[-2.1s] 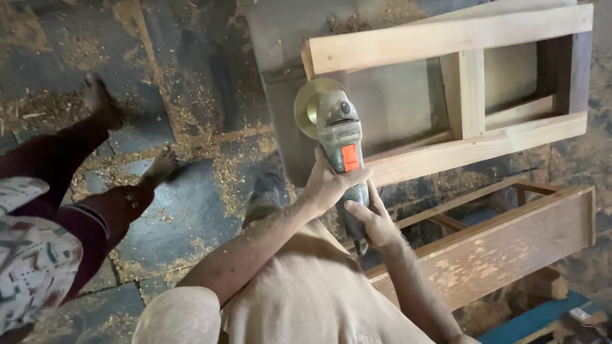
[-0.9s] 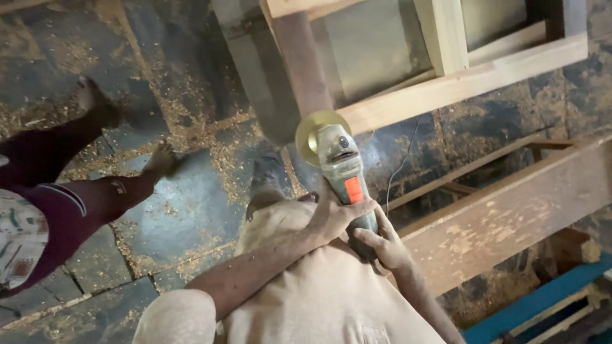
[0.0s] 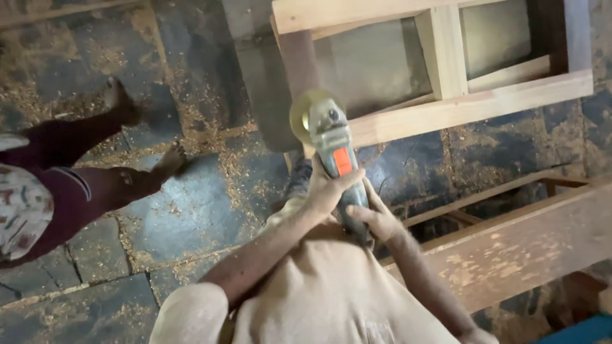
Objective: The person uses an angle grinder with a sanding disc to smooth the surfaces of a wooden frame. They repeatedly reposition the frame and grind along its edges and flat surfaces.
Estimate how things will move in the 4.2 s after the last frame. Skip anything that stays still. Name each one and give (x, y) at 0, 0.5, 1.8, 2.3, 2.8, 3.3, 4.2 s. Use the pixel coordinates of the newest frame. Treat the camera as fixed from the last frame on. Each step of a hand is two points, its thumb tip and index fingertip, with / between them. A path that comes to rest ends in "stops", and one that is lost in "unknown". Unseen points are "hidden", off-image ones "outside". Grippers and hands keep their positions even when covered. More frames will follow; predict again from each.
angle grinder with orange switch: (337, 159) (328, 73) outside outside outside outside outside
left hand: (359, 170)/(334, 150) (351, 77)/(336, 50) outside outside outside outside outside
right hand: (350, 209)/(351, 172) (345, 125)/(346, 88) (515, 17)/(510, 2) (576, 6)/outside (538, 33)/(532, 23) (485, 35)/(478, 22) (367, 26)/outside

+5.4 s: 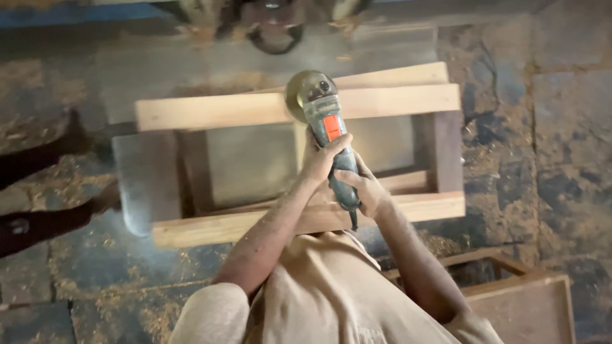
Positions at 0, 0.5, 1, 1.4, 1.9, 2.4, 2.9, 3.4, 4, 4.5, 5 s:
angle grinder with orange switch: (330, 130) (406, 127) (421, 129) (371, 126) (344, 122) (318, 125) (249, 120) (248, 140) (397, 142) (421, 162) (437, 211)
left hand: (346, 136)/(327, 119) (425, 139)/(412, 126) (439, 140)/(424, 127) (385, 136)/(371, 123) (354, 131)/(342, 121) (329, 130)/(319, 119) (264, 123)/(261, 117) (263, 146)/(251, 130) (412, 151)/(400, 137) (437, 176)/(422, 159) (458, 230)/(444, 200)
right hand: (338, 173)/(338, 151) (402, 172)/(408, 152) (413, 167)/(413, 152) (370, 169)/(375, 144) (346, 168)/(349, 143) (322, 170)/(325, 142) (264, 167)/(266, 136) (269, 186)/(269, 152) (391, 183)/(395, 164) (409, 205)/(412, 188) (425, 255)/(425, 233)

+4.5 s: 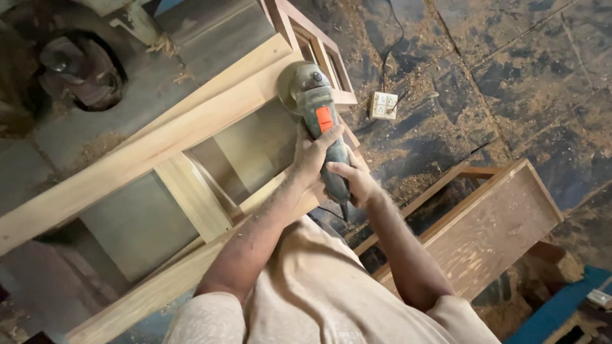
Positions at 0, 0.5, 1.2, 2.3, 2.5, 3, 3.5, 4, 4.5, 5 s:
angle grinder with orange switch: (321, 120) (354, 158) (390, 208) (354, 147) (369, 170) (349, 206) (238, 237) (137, 282) (196, 258) (301, 219)
left hand: (337, 127)/(322, 116) (375, 168)/(356, 146) (412, 231)/(379, 193) (375, 159)/(349, 137) (391, 188)/(369, 161) (367, 224)/(340, 193) (250, 251)/(227, 227) (150, 280)/(132, 269) (211, 261)/(187, 245) (317, 235)/(294, 206)
right hand: (330, 165)/(330, 146) (362, 204)/(360, 182) (395, 258)/(387, 231) (363, 200)/(367, 164) (380, 221)/(377, 190) (364, 254)/(357, 229) (265, 281)/(258, 244) (180, 313)/(177, 266) (232, 298)/(224, 254) (325, 267)/(319, 239)

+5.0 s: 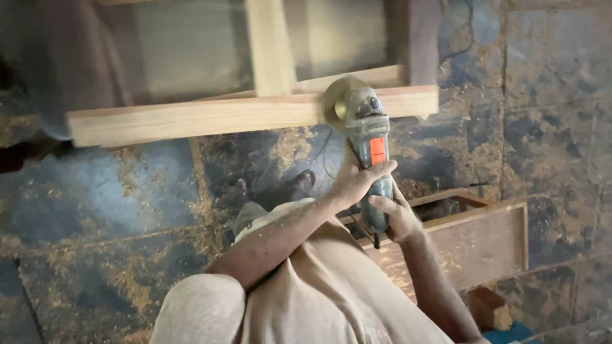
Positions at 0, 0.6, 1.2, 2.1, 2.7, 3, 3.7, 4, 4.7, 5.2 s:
angle grinder with orange switch: (370, 149) (462, 159) (525, 195) (450, 84) (427, 87) (429, 70) (443, 63) (444, 66) (263, 92) (108, 71)
wooden frame with dark end pieces: (270, 42) (270, 42) (270, 42) outside outside outside outside (11, 100) outside outside
left hand: (391, 164)/(367, 136) (483, 186)/(474, 152) (372, 115)/(363, 120) (107, 204)/(123, 166) outside outside outside (193, 149)/(210, 123) (263, 100)/(260, 86) (77, 61)/(87, 60)
right hand: (373, 200)/(369, 177) (439, 203)/(445, 179) (503, 222)/(498, 190) (451, 112)/(430, 101) (426, 106)/(404, 101) (424, 90)/(395, 98) (442, 97)/(422, 86) (448, 101)/(433, 84) (300, 121)/(280, 91) (154, 92)/(152, 61)

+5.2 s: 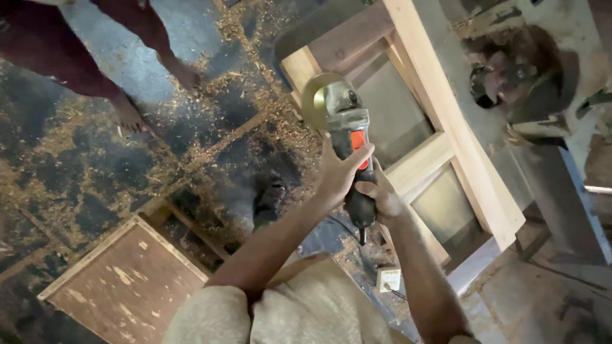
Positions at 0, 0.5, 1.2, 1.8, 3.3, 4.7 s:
angle grinder with orange switch: (352, 147) (359, 173) (358, 197) (367, 214) (412, 322) (401, 343)
wooden frame with dark end pieces: (417, 167) (417, 167) (417, 167) (417, 167) (417, 167) (271, 62)
left hand: (369, 148)/(358, 138) (381, 178)/(357, 157) (382, 202)/(362, 182) (390, 223)/(366, 201) outside/(425, 320) (170, 90)/(190, 80)
right hand: (358, 186)/(358, 157) (368, 215)/(370, 180) (369, 241)/(371, 209) (373, 258)/(375, 226) outside/(394, 331) outside

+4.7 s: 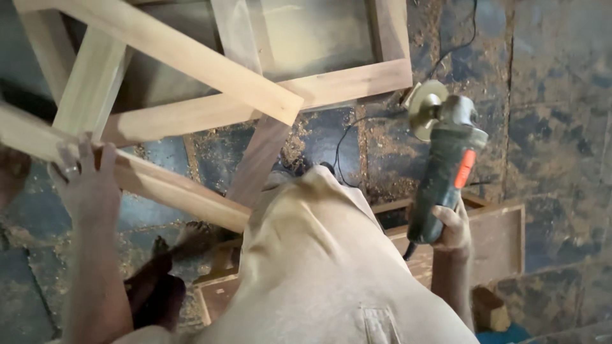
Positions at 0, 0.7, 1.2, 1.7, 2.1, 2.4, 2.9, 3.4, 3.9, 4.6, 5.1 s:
angle grinder with orange switch: (447, 162) (380, 131) (399, 90) (411, 93) (398, 155) (378, 158) (281, 123) (289, 33) (306, 54) (292, 25) (347, 60)
wooden frame with dark end pieces: (91, 84) (112, 126) (112, 126) (112, 126) (112, 126) (112, 126) (112, 126) (112, 126) (112, 126) hidden hidden
left hand: (108, 170)/(107, 150) (382, 168)/(373, 142) (422, 97)/(403, 85) (433, 104)/(405, 85) (418, 169)/(393, 144) (399, 170)/(374, 152) (301, 133)/(282, 118) (312, 42)/(287, 34) (328, 62)/(300, 47) (300, 51)/(287, 50) (277, 72)/(264, 66)
right hand: (437, 210)/(428, 185) (374, 175)/(375, 140) (388, 134)/(399, 104) (399, 138)/(408, 108) (381, 198)/(395, 173) (367, 201)/(379, 177) (291, 177)/(292, 137) (292, 91)/(295, 51) (309, 106)/(312, 67) (283, 102)/(284, 85) (262, 119)/(267, 98)

